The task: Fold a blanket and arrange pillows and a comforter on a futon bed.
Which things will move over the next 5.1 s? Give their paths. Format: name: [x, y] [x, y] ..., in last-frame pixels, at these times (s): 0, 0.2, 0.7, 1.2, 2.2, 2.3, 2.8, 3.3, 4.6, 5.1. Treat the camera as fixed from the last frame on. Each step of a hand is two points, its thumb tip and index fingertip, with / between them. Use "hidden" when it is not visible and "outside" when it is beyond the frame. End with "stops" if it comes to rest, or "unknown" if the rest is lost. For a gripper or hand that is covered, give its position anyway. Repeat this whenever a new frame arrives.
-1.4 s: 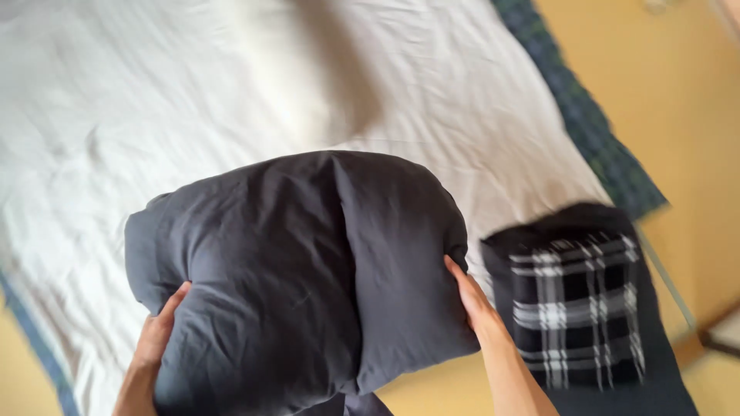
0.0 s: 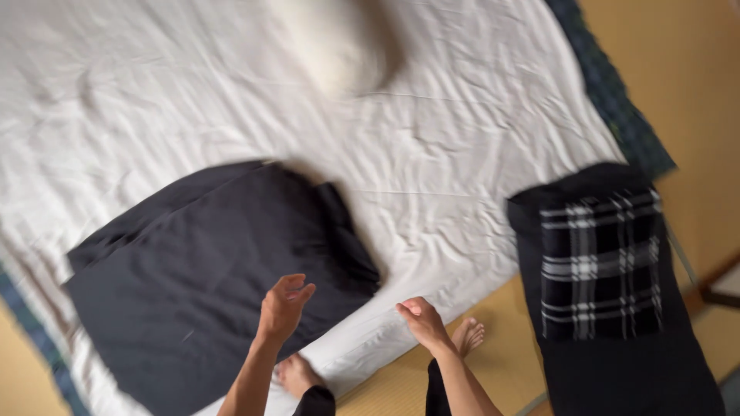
black and white plaid blanket: [601, 268] [601, 268] [601, 268] [628, 218] [387, 243] [340, 253] [230, 287] stops
long dark gray folded comforter: [613, 329] [613, 329] [613, 329] [613, 329] [613, 329] [613, 329] [613, 329] [613, 329] [642, 304] [657, 317]
left hand: [313, 285]/[301, 275] [401, 273]/[386, 261] [557, 215]/[550, 190] [578, 191]/[546, 170] [336, 247]/[323, 253] [286, 277]/[275, 285] [217, 342]/[178, 337] [385, 264]/[361, 240] [565, 226]/[557, 190] [580, 180]/[548, 162]
right hand: [399, 307]/[406, 306] [466, 305]/[470, 306] [571, 275]/[575, 281] [606, 296]/[596, 311] [462, 253]/[462, 243] [421, 254]/[423, 237] [340, 270]/[348, 237] [442, 290]/[456, 271] outside outside

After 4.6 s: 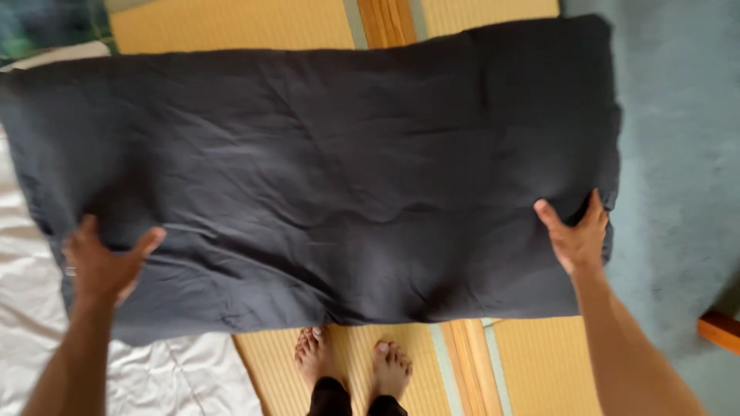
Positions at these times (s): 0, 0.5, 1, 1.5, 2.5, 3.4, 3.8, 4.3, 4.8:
long dark gray folded comforter: [330, 185] [357, 176] [350, 176] [333, 163] outside outside outside stops
left hand: [163, 235]/[89, 217] [49, 194]/[23, 208] [81, 193]/[91, 225] [122, 216]/[103, 231] outside outside outside outside unknown
right hand: [539, 209]/[597, 195] [640, 213]/[631, 226] [603, 217]/[601, 241] [573, 203]/[572, 220] outside/[296, 390] outside outside outside unknown

